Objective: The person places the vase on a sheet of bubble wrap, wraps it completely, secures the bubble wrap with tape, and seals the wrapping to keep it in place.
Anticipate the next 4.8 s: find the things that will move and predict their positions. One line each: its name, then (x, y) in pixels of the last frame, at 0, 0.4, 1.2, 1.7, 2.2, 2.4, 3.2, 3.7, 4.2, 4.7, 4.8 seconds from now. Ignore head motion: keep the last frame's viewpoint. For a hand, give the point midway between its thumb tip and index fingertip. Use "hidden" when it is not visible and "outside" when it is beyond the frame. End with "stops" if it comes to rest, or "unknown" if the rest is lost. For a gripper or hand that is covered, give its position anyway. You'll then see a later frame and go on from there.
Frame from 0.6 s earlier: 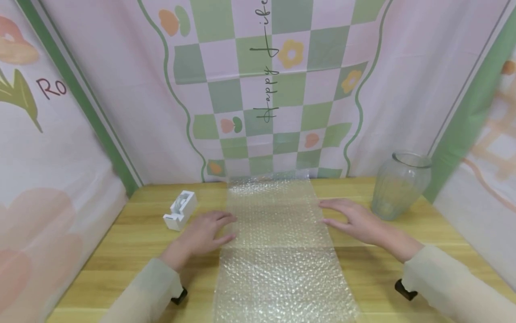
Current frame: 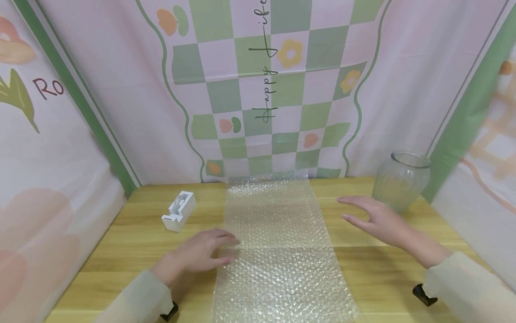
left hand: (247, 251) (247, 264) (246, 270) stops
right hand: (352, 209) (371, 199) (426, 180) (436, 172) (428, 172) (425, 172) (422, 173) (420, 174) (413, 174) (409, 172) (407, 172)

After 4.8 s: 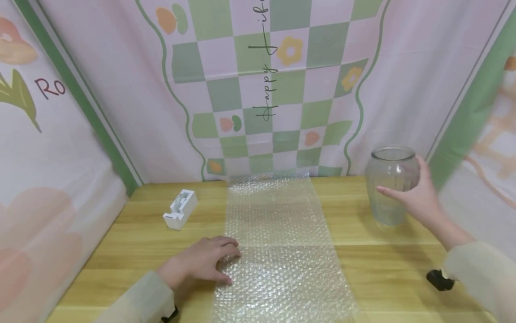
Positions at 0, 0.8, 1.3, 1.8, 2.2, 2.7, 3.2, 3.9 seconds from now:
clear ribbed glass vase: (392, 186) (380, 194) (372, 201) (363, 207) (351, 210) (330, 218) (313, 232) (296, 242)
left hand: (247, 268) (247, 269) (247, 269) (247, 265) (247, 257) (256, 250) (262, 236) (282, 229)
right hand: (409, 170) (393, 181) (383, 189) (368, 197) (357, 203) (338, 219) (323, 233) (300, 244)

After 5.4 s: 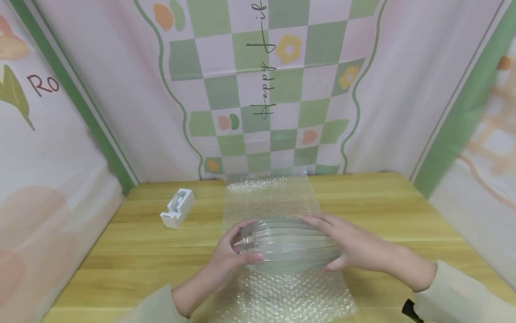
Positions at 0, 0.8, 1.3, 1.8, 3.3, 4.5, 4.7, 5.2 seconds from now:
clear ribbed glass vase: (289, 246) (287, 267) (284, 275) stops
left hand: (271, 236) (269, 259) (266, 267) (266, 272) (266, 267) (295, 271) stops
right hand: (319, 244) (320, 265) (317, 272) (314, 276) (314, 278) (313, 293) stops

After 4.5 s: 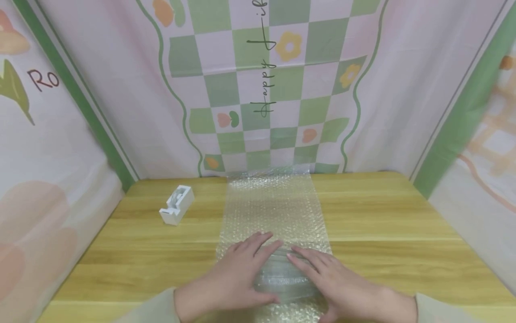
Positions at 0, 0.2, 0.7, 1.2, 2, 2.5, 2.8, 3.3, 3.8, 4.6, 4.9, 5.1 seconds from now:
clear ribbed glass vase: (282, 276) (283, 276) (282, 276) (281, 274) (281, 269) (281, 267) (281, 266) (280, 265) (281, 262) stops
sheet of bubble wrap: (275, 240) (275, 240) (275, 240) (275, 240) (274, 238) (274, 237) (275, 235) (274, 235) (275, 232) stops
left hand: (292, 269) (294, 270) (292, 272) (292, 270) (290, 262) (289, 257) (291, 275) (288, 287) (282, 264) (281, 261) stops
right hand: (310, 291) (309, 292) (313, 290) (313, 284) (306, 270) (305, 265) (305, 262) stops

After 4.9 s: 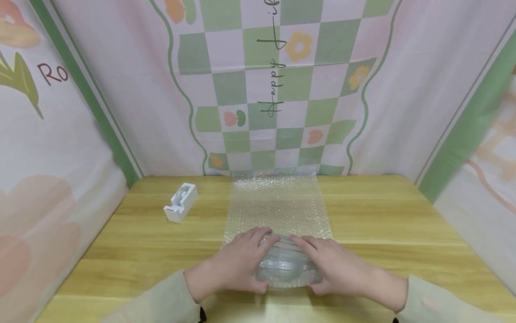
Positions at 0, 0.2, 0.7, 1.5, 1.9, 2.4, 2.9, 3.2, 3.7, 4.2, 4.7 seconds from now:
clear ribbed glass vase: (286, 261) (286, 260) (287, 260) (286, 262) (287, 260) (286, 257) (286, 254) (285, 253) (284, 251) stops
left hand: (285, 259) (285, 259) (285, 262) (283, 262) (284, 258) (285, 253) (285, 249) (285, 248) (285, 247) (284, 244) (284, 238)
right hand: (311, 260) (312, 260) (311, 259) (311, 262) (313, 259) (311, 257) (308, 261) (308, 263) (311, 253) (310, 250) (311, 248)

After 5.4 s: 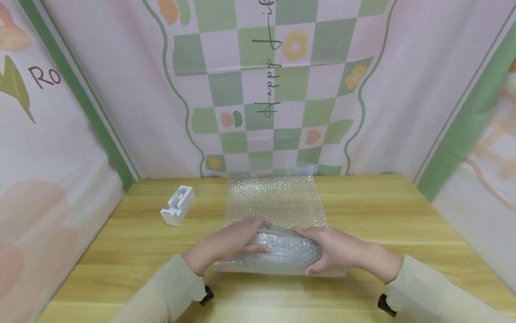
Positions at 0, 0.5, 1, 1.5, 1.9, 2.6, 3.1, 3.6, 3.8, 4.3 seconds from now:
right hand: (308, 249) (308, 248) (309, 245) (308, 244) (308, 242) (307, 241) (306, 236) (304, 242) (305, 242) (306, 247)

